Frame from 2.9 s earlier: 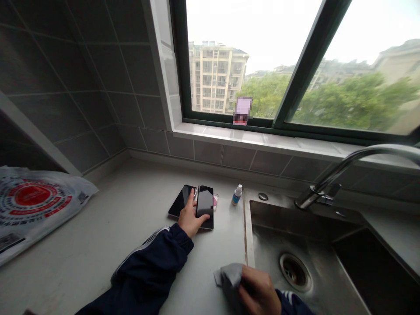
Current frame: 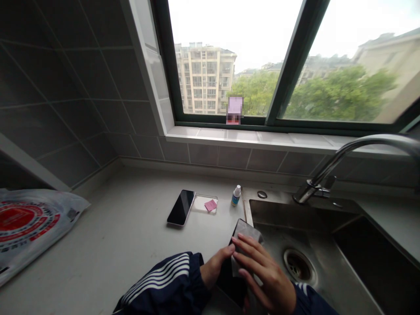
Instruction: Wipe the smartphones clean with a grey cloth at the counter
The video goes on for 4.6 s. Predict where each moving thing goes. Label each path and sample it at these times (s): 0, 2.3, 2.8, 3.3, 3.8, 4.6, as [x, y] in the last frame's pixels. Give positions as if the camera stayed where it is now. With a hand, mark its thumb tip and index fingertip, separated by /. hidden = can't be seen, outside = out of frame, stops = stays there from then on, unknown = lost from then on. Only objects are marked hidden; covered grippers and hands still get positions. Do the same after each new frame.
black smartphone: [236, 261] hidden [234, 247] [236, 262] [231, 245] [239, 266]
grey cloth: [245, 246] [240, 249] [228, 274] [238, 249] [225, 279] [241, 248]
right hand: [246, 268]/[233, 254] [248, 264]/[237, 242] outside/[218, 283] [243, 272]/[237, 241] outside/[221, 270] [244, 269]/[241, 239]

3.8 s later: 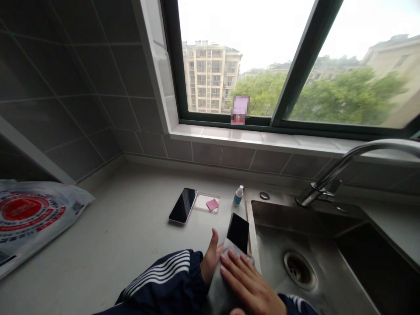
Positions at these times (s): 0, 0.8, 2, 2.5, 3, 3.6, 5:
black smartphone: [233, 245] [241, 267] [234, 252] [237, 256] [239, 260] [230, 242] [233, 246]
grey cloth: [226, 278] [243, 249] [239, 275] [243, 262] [247, 255] [240, 279] [236, 247]
left hand: [216, 227]/[250, 245] [239, 253]/[254, 248] [228, 235]/[247, 249] [230, 238]/[248, 239] [234, 243]/[251, 245] [218, 225]/[245, 235] [222, 227]/[247, 233]
right hand: outside/[223, 270] [245, 269]/[243, 240] [247, 281]/[235, 266] [251, 267]/[242, 246] [255, 263]/[248, 240] [250, 293]/[235, 266] [241, 262]/[235, 236]

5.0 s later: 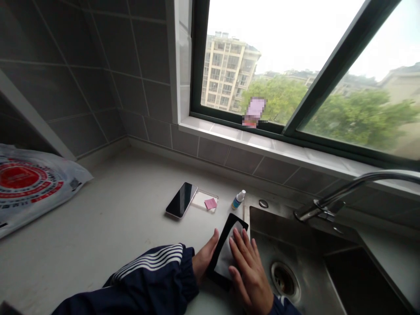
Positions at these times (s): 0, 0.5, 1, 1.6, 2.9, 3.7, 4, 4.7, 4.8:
black smartphone: [228, 250] [228, 261] [227, 259] [229, 254] [228, 268] [229, 270] [227, 262] [228, 268] [228, 269]
grey cloth: [230, 251] [236, 250] [235, 251] [229, 264] [236, 255] [236, 257] [231, 262] [234, 255] [235, 253]
left hand: [219, 229]/[244, 239] [220, 233]/[248, 259] [219, 233]/[247, 256] [217, 225]/[239, 240] [223, 233]/[249, 248] [223, 236]/[248, 245] [222, 231]/[244, 244] unknown
right hand: [233, 266]/[231, 241] [238, 261]/[236, 238] [239, 261]/[236, 238] [224, 288]/[216, 266] [238, 265]/[233, 242] [237, 265]/[234, 241] [229, 278]/[225, 250] unknown

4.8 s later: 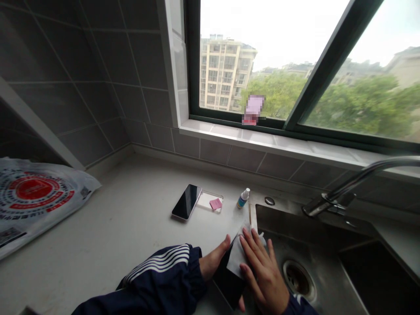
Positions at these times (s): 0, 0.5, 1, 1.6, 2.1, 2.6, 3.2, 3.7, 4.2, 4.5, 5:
black smartphone: [236, 269] [236, 268] [235, 263] [235, 264] [236, 254] [235, 263] [234, 260] [235, 249] [235, 262] stops
grey cloth: [243, 252] [240, 255] [238, 259] [238, 259] [231, 270] [238, 266] [238, 265] [229, 276] [241, 256] [242, 254] [247, 249]
left hand: [229, 234]/[251, 239] [230, 234]/[250, 236] [228, 232]/[251, 245] [229, 231]/[251, 243] [223, 227]/[250, 250] [226, 230]/[251, 245] [226, 230]/[249, 246] [220, 226]/[248, 246] [225, 229]/[253, 244] [227, 230]/[256, 243] [225, 231]/[257, 258]

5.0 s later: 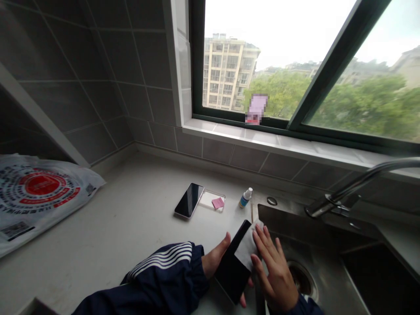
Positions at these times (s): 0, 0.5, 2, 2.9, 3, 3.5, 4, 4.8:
black smartphone: [238, 262] [239, 273] [236, 273] [236, 264] [235, 259] [236, 268] [236, 271] [235, 272]
grey cloth: [249, 248] [254, 255] [263, 260] [264, 254] [262, 251] [264, 257] stops
left hand: [228, 230]/[260, 257] [232, 239]/[260, 266] [232, 240]/[255, 266] [228, 232]/[257, 275] [227, 231]/[255, 271] [231, 236]/[258, 278] [230, 235]/[257, 271] [231, 236]/[257, 274]
right hand: [256, 256]/[255, 232] [263, 257]/[258, 234] [272, 256]/[261, 238] [272, 252]/[265, 234] [271, 251]/[265, 234] [274, 254]/[264, 236] [271, 253]/[262, 235] [270, 254]/[261, 235]

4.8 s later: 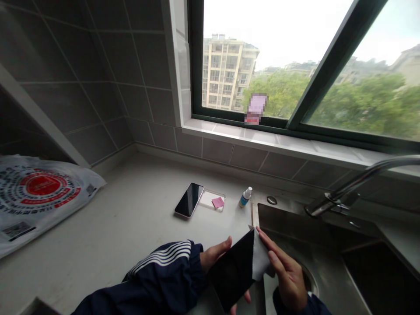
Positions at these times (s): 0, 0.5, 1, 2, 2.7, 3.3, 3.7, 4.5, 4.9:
black smartphone: [235, 270] [235, 255] [230, 238] [239, 264] [239, 265] [235, 245] [237, 256] [235, 254] [235, 259]
grey cloth: [261, 255] [256, 242] [241, 249] [253, 243] [254, 243] [239, 250] [250, 249] [251, 247] [253, 248]
left hand: [230, 235]/[257, 272] [225, 228]/[256, 259] [222, 219]/[250, 235] [239, 249]/[258, 260] [240, 258]/[260, 260] [224, 225]/[250, 242] [232, 234]/[252, 237] [230, 230]/[247, 238] [228, 229]/[255, 246]
right hand: [270, 252]/[261, 234] [259, 257]/[261, 229] [247, 291]/[240, 251] [246, 268]/[249, 237] [249, 261]/[250, 235] [238, 284]/[232, 253] [247, 264]/[250, 236] [251, 259]/[256, 233] [253, 259]/[256, 234]

